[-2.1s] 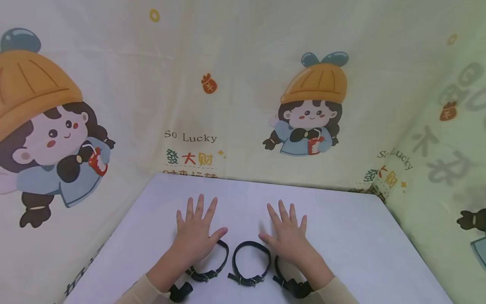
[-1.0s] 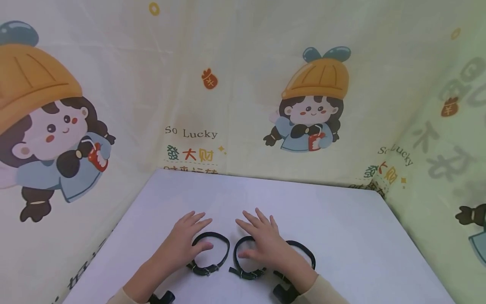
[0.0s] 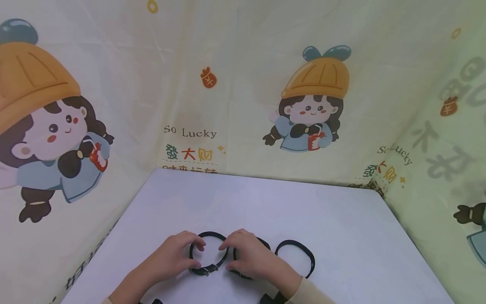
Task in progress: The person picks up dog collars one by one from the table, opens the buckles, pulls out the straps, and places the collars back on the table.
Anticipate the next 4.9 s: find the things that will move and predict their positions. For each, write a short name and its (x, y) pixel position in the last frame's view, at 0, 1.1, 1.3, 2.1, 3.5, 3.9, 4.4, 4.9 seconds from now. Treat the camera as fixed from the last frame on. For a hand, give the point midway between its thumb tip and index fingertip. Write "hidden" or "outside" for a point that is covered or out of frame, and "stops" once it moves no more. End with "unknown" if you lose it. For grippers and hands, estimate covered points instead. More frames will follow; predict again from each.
black buckled dog collar: (209, 253) (209, 253) (209, 254) (210, 253) (212, 233) (213, 225) (217, 223) (222, 221)
left hand: (201, 259) (197, 267) (196, 269) (197, 268) (203, 240) (207, 232) (214, 224) (220, 219)
right hand: (221, 262) (216, 268) (215, 268) (216, 264) (225, 234) (228, 228) (225, 230) (230, 223)

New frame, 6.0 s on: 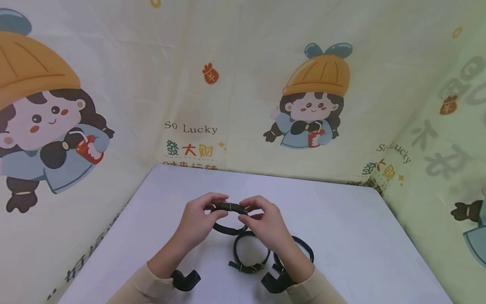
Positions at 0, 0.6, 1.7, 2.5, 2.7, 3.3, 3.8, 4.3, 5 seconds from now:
black buckled dog collar: (229, 219) (233, 217) (234, 216) (233, 215) (233, 214) (234, 213) (236, 214) stops
left hand: (227, 207) (236, 211) (236, 212) (234, 210) (233, 209) (236, 205) (241, 207) stops
right hand: (239, 213) (240, 214) (238, 213) (243, 208) (244, 205) (247, 201) (247, 201) (252, 200) (253, 199)

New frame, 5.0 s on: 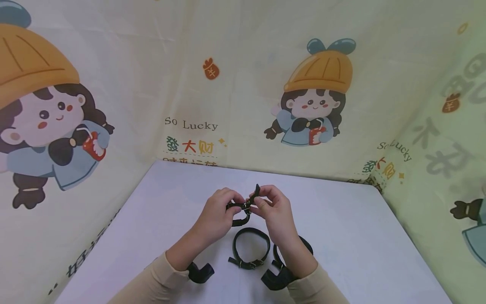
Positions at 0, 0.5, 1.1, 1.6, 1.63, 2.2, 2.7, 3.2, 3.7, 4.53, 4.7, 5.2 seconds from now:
left hand: (242, 208) (242, 212) (241, 213) (241, 209) (241, 209) (236, 199) (238, 197) (237, 198) (233, 199) (239, 206) stops
right hand: (254, 197) (252, 199) (251, 199) (246, 198) (246, 197) (248, 201) (249, 203) (252, 203) (257, 205) (247, 207) (246, 208) (250, 208)

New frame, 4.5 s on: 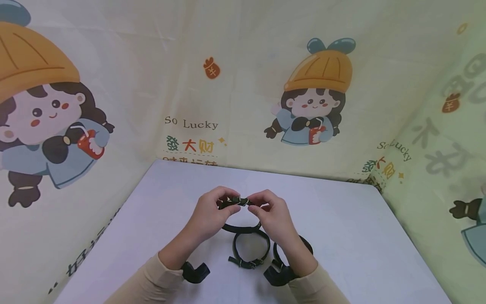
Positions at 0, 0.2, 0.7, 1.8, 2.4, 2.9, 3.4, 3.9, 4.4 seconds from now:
black buckled dog collar: (240, 214) (240, 215) (241, 215) (241, 226) (247, 221) (251, 213) (254, 203) (256, 197) (258, 193)
left hand: (239, 205) (240, 206) (237, 204) (223, 191) (209, 187) (204, 183) (203, 180) (203, 177) (206, 176)
right hand: (247, 206) (246, 207) (250, 207) (275, 198) (289, 196) (300, 193) (307, 192) stops

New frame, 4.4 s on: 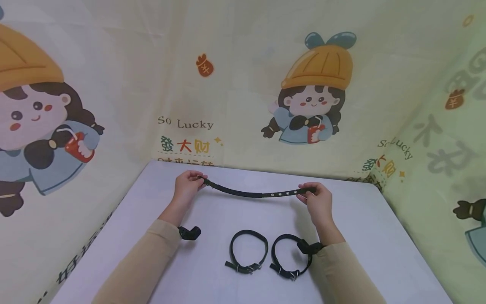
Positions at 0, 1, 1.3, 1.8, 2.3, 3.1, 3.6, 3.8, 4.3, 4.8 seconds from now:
left hand: (201, 178) (199, 181) (197, 182) (191, 183) (185, 184) (185, 184) (207, 194) (215, 199) (228, 213) (236, 231)
right hand: (306, 190) (304, 192) (306, 193) (311, 196) (318, 198) (320, 196) (307, 200) (302, 203) (288, 215) (275, 226)

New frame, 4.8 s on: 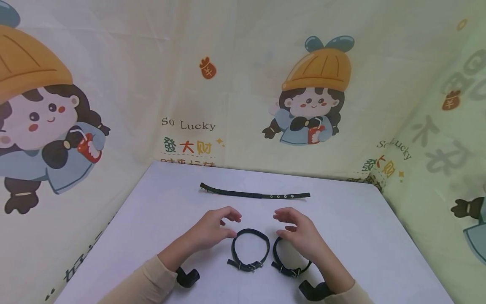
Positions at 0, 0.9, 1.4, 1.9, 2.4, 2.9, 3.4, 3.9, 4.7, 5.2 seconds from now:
black buckled dog collar: (250, 250) (250, 250) (250, 250) (251, 250) (251, 250) (249, 245) (250, 241) (251, 236) (252, 228) (252, 227)
left hand: (238, 229) (245, 249) (244, 258) (242, 262) (239, 264) (239, 256) (239, 249) (241, 241) (242, 228) (249, 227)
right hand: (276, 224) (258, 255) (255, 262) (254, 269) (254, 270) (256, 260) (257, 250) (259, 242) (257, 230) (259, 228)

